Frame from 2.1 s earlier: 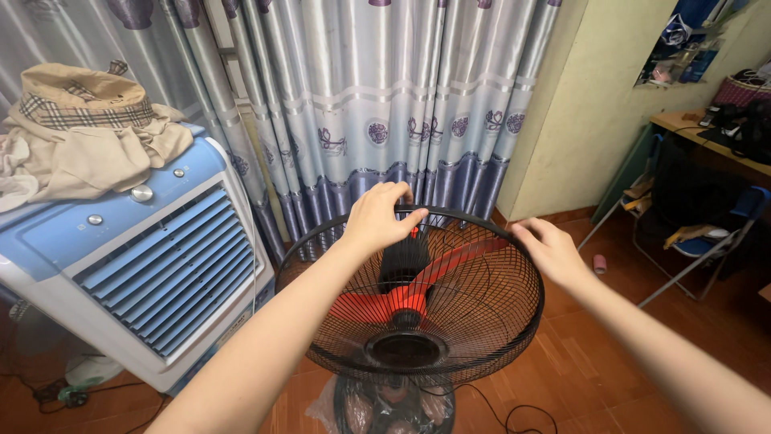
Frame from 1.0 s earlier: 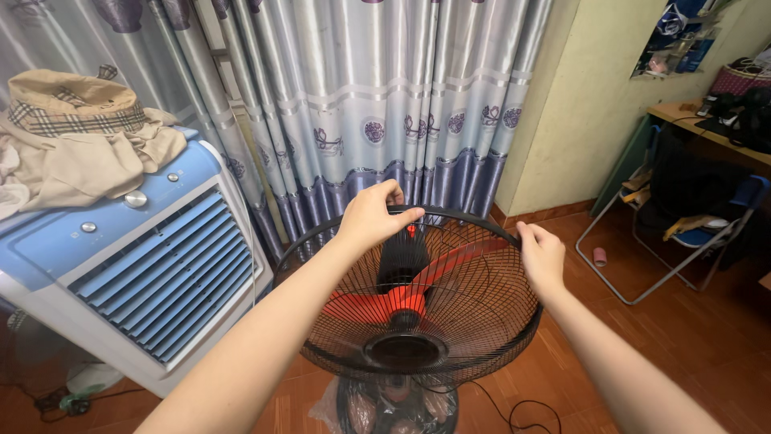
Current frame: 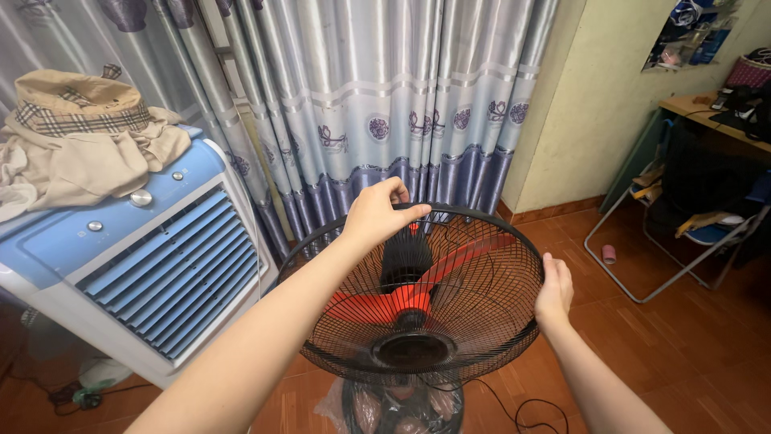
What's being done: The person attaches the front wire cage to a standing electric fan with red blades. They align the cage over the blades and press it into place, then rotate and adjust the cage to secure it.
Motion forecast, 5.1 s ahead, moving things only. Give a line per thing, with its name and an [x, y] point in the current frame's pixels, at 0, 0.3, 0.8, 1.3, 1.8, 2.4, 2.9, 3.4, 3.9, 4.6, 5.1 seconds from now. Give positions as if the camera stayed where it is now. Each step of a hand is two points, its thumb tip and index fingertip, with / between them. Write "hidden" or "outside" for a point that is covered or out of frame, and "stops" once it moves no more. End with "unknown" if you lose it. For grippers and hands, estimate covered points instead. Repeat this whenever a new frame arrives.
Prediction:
black wire front fan cage: [412, 307] [412, 308] [411, 307] [415, 311] [401, 299] [393, 292] [389, 286] [383, 287] [387, 289] [391, 290] [390, 298]
left hand: [426, 213]/[400, 205] [428, 214]/[403, 205] [441, 210]/[424, 193] [508, 265]/[487, 215] [537, 289]/[524, 223] [547, 290]/[539, 237] [556, 292]/[545, 235] [552, 332]/[567, 288] [554, 330]/[571, 288] [561, 332]/[576, 289] [583, 359]/[596, 331]
right hand: [550, 257]/[542, 268] [560, 263]/[542, 269] [556, 274]/[543, 276] [559, 303]/[545, 299] [545, 318]/[533, 313] [533, 331]/[522, 326] [533, 337]/[515, 329] [520, 352]/[502, 343] [525, 352]/[504, 339] [525, 347]/[503, 333] [540, 354]/[523, 337]

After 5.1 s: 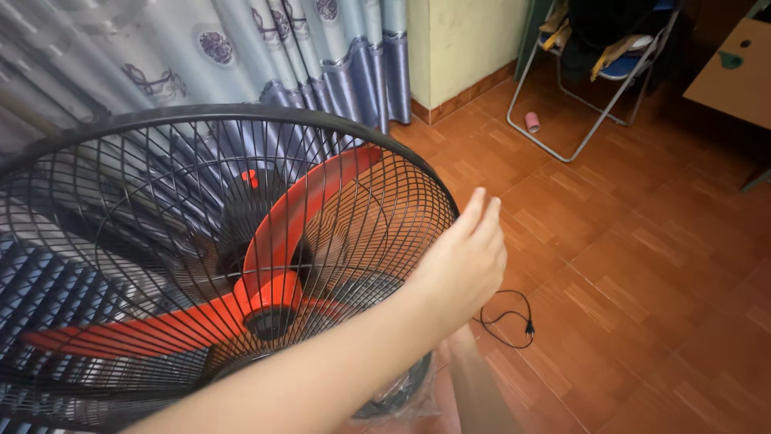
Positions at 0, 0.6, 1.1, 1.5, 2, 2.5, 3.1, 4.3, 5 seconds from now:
black wire front fan cage: [229, 287] [231, 274] [233, 282] [234, 282] [235, 287] [237, 290] [247, 284] [245, 271] [260, 261]
left hand: [480, 278]/[491, 236] [456, 280]/[460, 250] [458, 297]/[461, 270] [457, 308]/[462, 272] [463, 308]/[466, 275] [466, 297]/[466, 268] [468, 291]/[465, 271] [476, 302]/[475, 286] [478, 291]/[476, 277]
right hand: [450, 276]/[433, 259] [426, 321]/[408, 309] [410, 330]/[392, 318] [415, 328]/[396, 317] [418, 327]/[400, 318] [417, 328]/[399, 320] [409, 328]/[389, 321] [389, 334]/[369, 331] [430, 288]/[407, 285]

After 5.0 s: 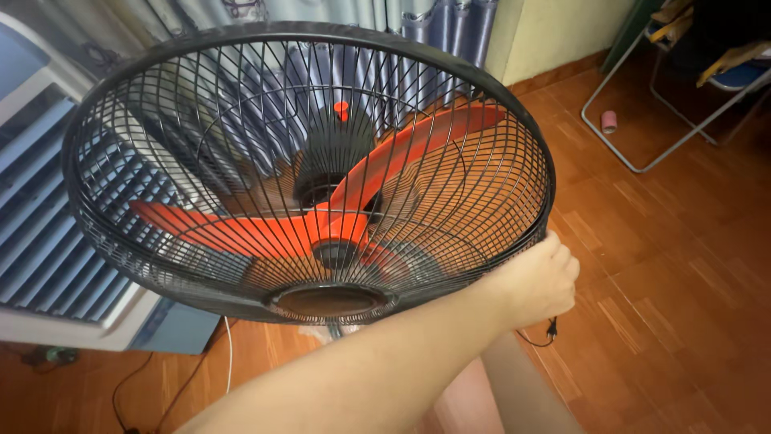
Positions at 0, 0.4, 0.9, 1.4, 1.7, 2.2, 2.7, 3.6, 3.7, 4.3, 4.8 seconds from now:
black wire front fan cage: [319, 211] [323, 202] [322, 198] [336, 190] [339, 191] [358, 173] [361, 167] [367, 172] [370, 173] [388, 173] [388, 181]
left hand: [545, 294]/[544, 280] [564, 289]/[562, 279] [412, 311]/[410, 310] [347, 291]/[364, 300] [284, 297]/[324, 299] [313, 295]/[326, 292] [312, 308]/[324, 302] [298, 303]/[323, 289] [300, 304]/[326, 286] [335, 293]/[339, 278] [332, 295]/[342, 285]
right hand: [485, 278]/[460, 270] [526, 236]/[497, 232] [520, 242]/[500, 238] [506, 270]/[480, 269] [485, 278]/[459, 277] [459, 297]/[437, 296] [459, 300]/[435, 298] [454, 294]/[435, 293] [449, 295]/[432, 291] [406, 290]/[400, 284] [395, 285]/[383, 277]

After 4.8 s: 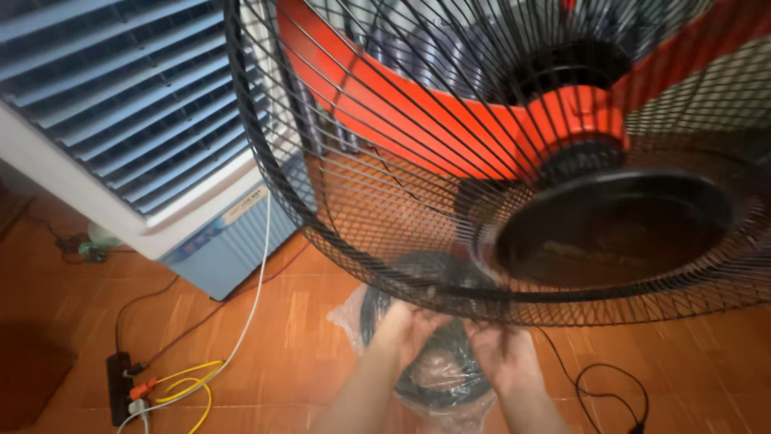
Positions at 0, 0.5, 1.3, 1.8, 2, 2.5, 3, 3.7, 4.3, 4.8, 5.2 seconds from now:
black wire front fan cage: [542, 169] [536, 180] [535, 193] [529, 194] [519, 192] [487, 186] [507, 174] [507, 170] [525, 176] stops
left hand: [428, 287]/[441, 279] [413, 290]/[420, 279] [348, 264]/[347, 230] [334, 249]/[334, 225] [326, 234]/[328, 209] [340, 219]/[331, 195] [323, 220]/[330, 203] [309, 184]/[316, 170] [319, 203]/[325, 180] [324, 201]/[332, 184] [317, 203]/[327, 189]
right hand: [506, 300]/[492, 287] [500, 303]/[486, 292] [510, 314]/[489, 306] [393, 306]/[374, 297] [371, 277]/[355, 266] [359, 269]/[344, 260] [353, 270]/[342, 258] [351, 261]/[337, 258] [351, 266]/[326, 262] stops

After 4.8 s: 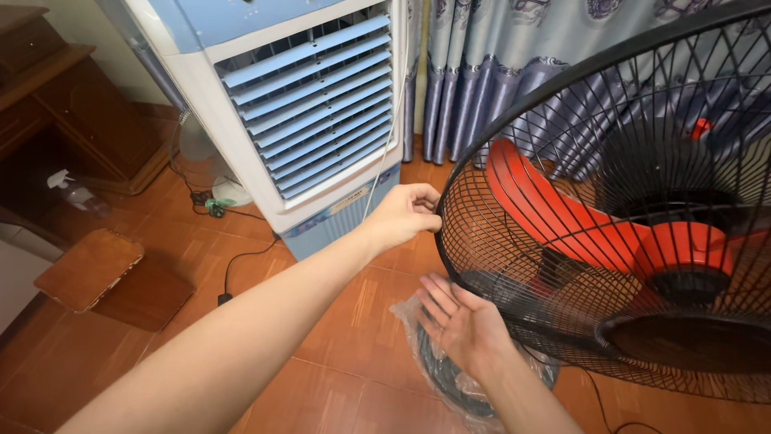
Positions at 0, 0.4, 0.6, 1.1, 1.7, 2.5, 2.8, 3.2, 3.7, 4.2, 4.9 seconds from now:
black wire front fan cage: [638, 241] [642, 242] [638, 244] [639, 241] [638, 242] [633, 245] [634, 244] [634, 250] [631, 250] [631, 254] [650, 260]
left hand: [440, 223]/[448, 209] [434, 223]/[444, 213] [432, 223]/[441, 213] [429, 224]/[441, 214] [436, 193]/[447, 199] [462, 177]/[467, 158] [459, 177]/[462, 163] [441, 193]/[456, 168] [430, 216]/[445, 195] [455, 175]/[467, 159] [477, 164]/[482, 149]
right hand: [456, 285]/[432, 276] [452, 286]/[428, 277] [449, 285]/[427, 275] [442, 272]/[423, 267] [456, 236]/[425, 236] [483, 219]/[434, 214] [481, 221]/[431, 220] [477, 223]/[427, 225] [476, 227]/[427, 227] [468, 236]/[421, 235] [466, 237]/[420, 246]

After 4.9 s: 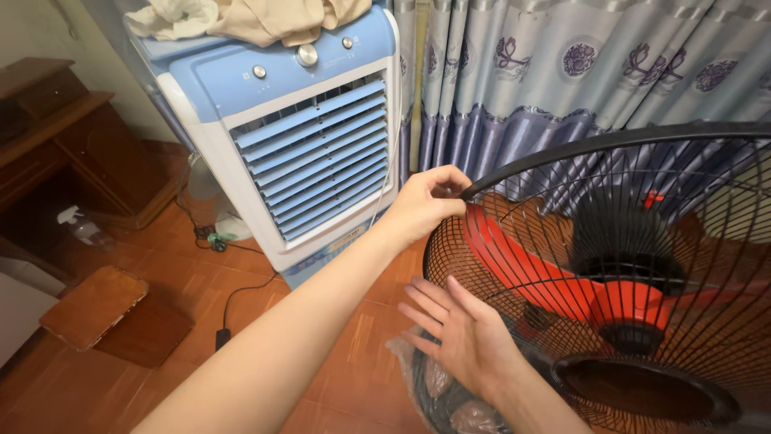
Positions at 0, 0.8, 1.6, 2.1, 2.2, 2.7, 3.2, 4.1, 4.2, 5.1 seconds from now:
black wire front fan cage: [617, 304] [644, 308] [653, 309] [667, 322] [666, 326] [656, 321] [662, 319] [678, 325] [678, 328] [713, 335]
left hand: [465, 210]/[469, 196] [460, 220]/[474, 205] [470, 218]/[470, 200] [473, 225]/[473, 213] [473, 225]/[475, 212] [471, 230]/[467, 215] [429, 169]/[468, 188] [556, 189]/[542, 172] [551, 189]/[533, 174] [523, 198]/[508, 160]
right hand: [455, 277]/[413, 283] [460, 283]/[414, 289] [500, 241]/[434, 246] [520, 218]/[527, 172] [509, 210]/[519, 187] [494, 211]/[513, 186] [500, 175]/[517, 156] [598, 171]/[607, 145] [594, 177]/[602, 152] [580, 176]/[607, 106]

